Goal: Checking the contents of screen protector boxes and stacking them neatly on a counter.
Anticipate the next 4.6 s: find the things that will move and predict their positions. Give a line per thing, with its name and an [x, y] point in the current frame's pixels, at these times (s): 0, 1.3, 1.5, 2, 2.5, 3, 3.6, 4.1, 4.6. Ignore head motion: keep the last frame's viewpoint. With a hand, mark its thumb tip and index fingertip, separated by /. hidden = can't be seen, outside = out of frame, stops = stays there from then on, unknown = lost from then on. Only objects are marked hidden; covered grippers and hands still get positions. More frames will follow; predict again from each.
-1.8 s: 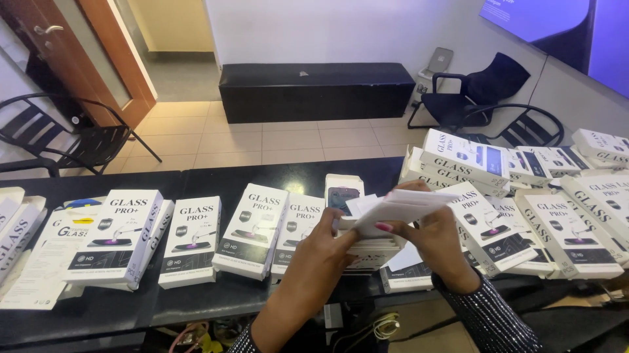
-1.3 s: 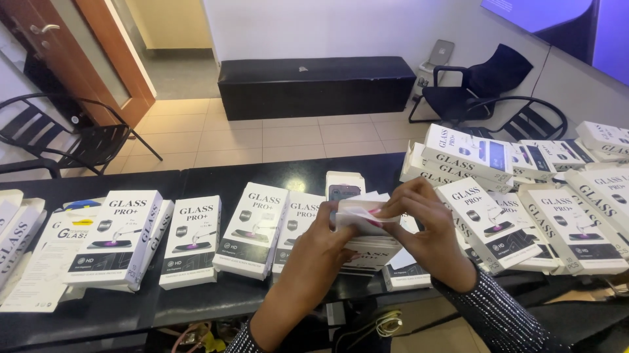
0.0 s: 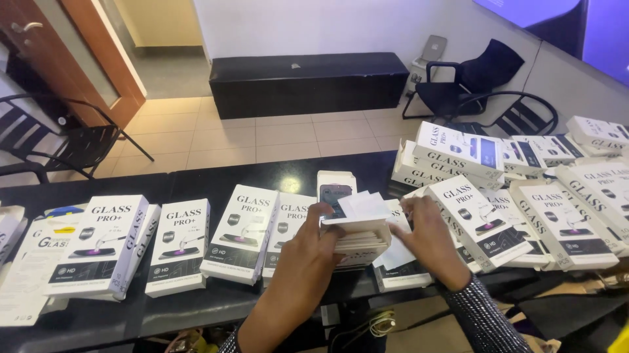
white screen protector sleeve: [378, 221] [415, 217] [380, 215] [357, 217] hidden hidden hidden hidden hidden
white screen protector sleeve: [354, 206] [354, 206] [354, 206] [354, 206] [354, 206] [354, 206] [363, 200] [509, 187] [405, 199]
left hand: [341, 255]/[338, 232] [340, 258]/[345, 239] [338, 253]/[357, 220] [341, 253]/[356, 223] [343, 248]/[350, 222] [348, 248]/[356, 217] [347, 251]/[340, 226] [347, 248]/[339, 225] [347, 249]/[345, 230]
right hand: [387, 225]/[403, 211] [417, 232]/[456, 196] [388, 229]/[406, 203] [369, 218]/[373, 210] [375, 230]/[360, 218] [371, 236]/[360, 224] [377, 222]/[381, 198] [513, 185]/[564, 158] [410, 204]/[433, 179]

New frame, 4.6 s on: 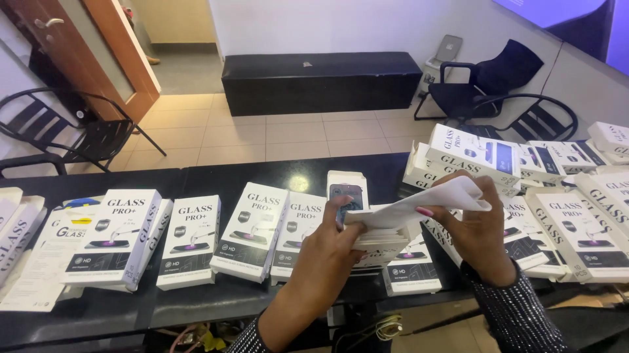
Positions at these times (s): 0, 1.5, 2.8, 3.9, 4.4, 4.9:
white Glass Pro+ box: [377, 243] [369, 242] [379, 241] [366, 249] [378, 250] [394, 246]
white screen protector sleeve: [423, 206] [365, 224] hidden hidden hidden hidden
left hand: [360, 253]/[359, 234] [360, 254]/[358, 229] [359, 253]/[353, 229] [368, 257]/[343, 217] [358, 234]/[358, 230] [380, 246]/[377, 237]
right hand: [428, 211]/[452, 187] [380, 239]/[378, 230] [417, 242]/[413, 223] [376, 242]/[380, 229] [382, 240]/[382, 227] [395, 247]/[392, 231]

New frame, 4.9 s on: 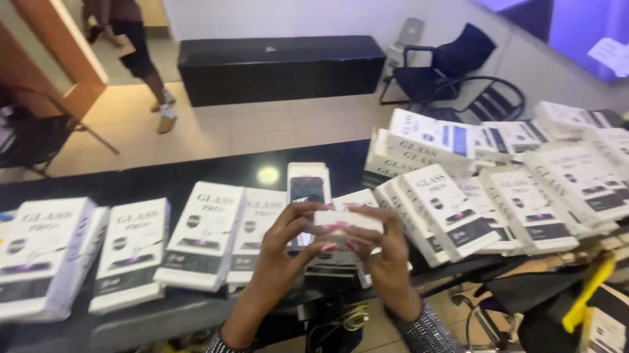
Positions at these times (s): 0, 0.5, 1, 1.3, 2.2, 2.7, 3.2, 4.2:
white Glass Pro+ box: [346, 240] [340, 224] [365, 232] [365, 228] [364, 215] [364, 207] stops
white Glass Pro+ box: [362, 211] [379, 228] [435, 232] [421, 229] [381, 252] [358, 264] [373, 289] [380, 241]
left hand: [330, 243]/[327, 233] [323, 209]/[314, 201] [347, 188]/[337, 184] [363, 180]/[352, 168] [318, 268]/[305, 215] [384, 284]/[320, 238] [397, 307]/[337, 273] [397, 281]/[341, 213]
right hand: [347, 241]/[342, 226] [356, 271]/[383, 225] [421, 274]/[473, 251] [404, 271]/[457, 250] unknown

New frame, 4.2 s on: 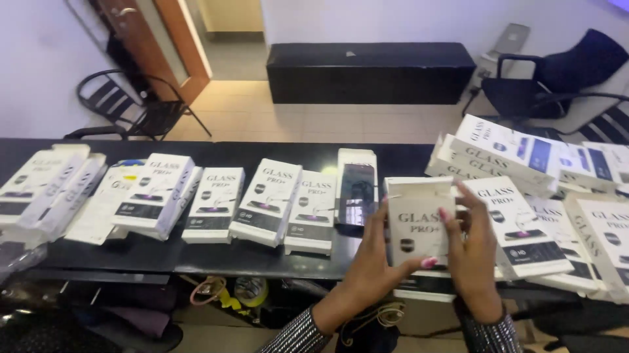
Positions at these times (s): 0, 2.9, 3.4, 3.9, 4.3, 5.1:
white Glass Pro+ box: [423, 227] [426, 205] [410, 201] [395, 197] [402, 200] [382, 203]
white Glass Pro+ box: [357, 164] [379, 238] [160, 212] [76, 181] hidden hidden
white Glass Pro+ box: [516, 226] [516, 226] [516, 226] [516, 226] [516, 226] [512, 250]
left hand: [430, 262]/[389, 195] [398, 288]/[402, 274] [160, 269]/[163, 258] [70, 244]/[82, 214] [234, 246]/[251, 245] [452, 249]/[437, 224]
right hand: [446, 207]/[455, 184] [414, 254]/[440, 229] unknown

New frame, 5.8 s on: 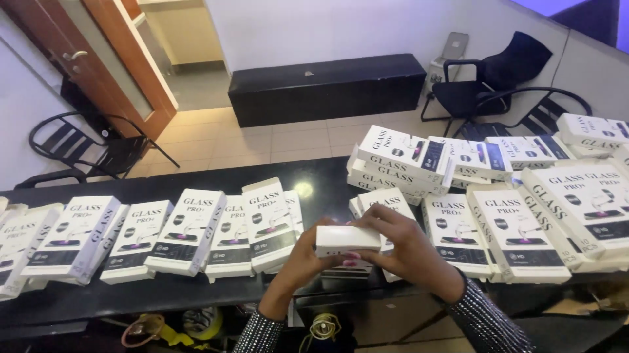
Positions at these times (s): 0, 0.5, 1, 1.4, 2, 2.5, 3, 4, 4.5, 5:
white Glass Pro+ box: [348, 247] [333, 238] [336, 245] [347, 245] [345, 245] [348, 239] [343, 231] [331, 234] [327, 210] [302, 224]
left hand: [350, 256]/[346, 232] [372, 264]/[295, 211] [365, 265]/[314, 228] [366, 267]/[312, 231] [367, 269]/[313, 237] [372, 265]/[315, 234] [369, 258]/[313, 227] [354, 253]/[307, 237] [361, 211]/[313, 173] [356, 199]/[334, 174]
right hand: [351, 256]/[348, 225] [333, 231]/[344, 224] [351, 228]/[332, 223] [344, 247]/[343, 224] [339, 254]/[339, 223] [338, 248]/[339, 218] [336, 242]/[337, 208] [322, 254]/[326, 216] [373, 225]/[401, 177] [374, 245]/[430, 206]

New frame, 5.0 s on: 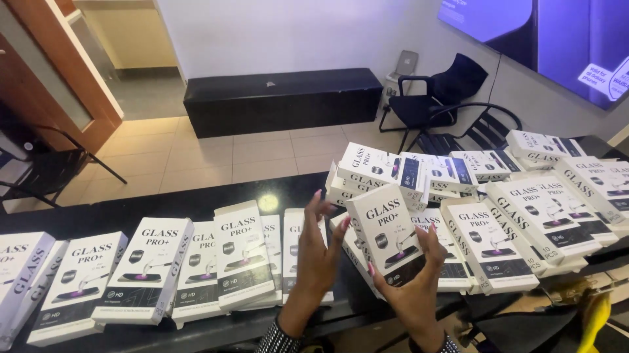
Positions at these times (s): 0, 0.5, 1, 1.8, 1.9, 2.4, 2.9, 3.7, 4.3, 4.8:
white Glass Pro+ box: [387, 235] [371, 244] [339, 225] [353, 235] [351, 237] [356, 260] [364, 256] stops
left hand: [351, 222]/[323, 195] [365, 264]/[363, 228] [375, 249]/[311, 203] [372, 244]/[320, 220] [373, 246]/[317, 224] [367, 262]/[314, 244] [373, 265]/[323, 244] stops
right hand: [370, 268]/[425, 226] [384, 252]/[377, 218] [339, 231]/[353, 212] [363, 219]/[359, 203] [369, 212]/[362, 197] [365, 259]/[357, 238] [364, 268]/[367, 240] [362, 272]/[366, 240] [358, 273]/[366, 237] [355, 275]/[363, 233]

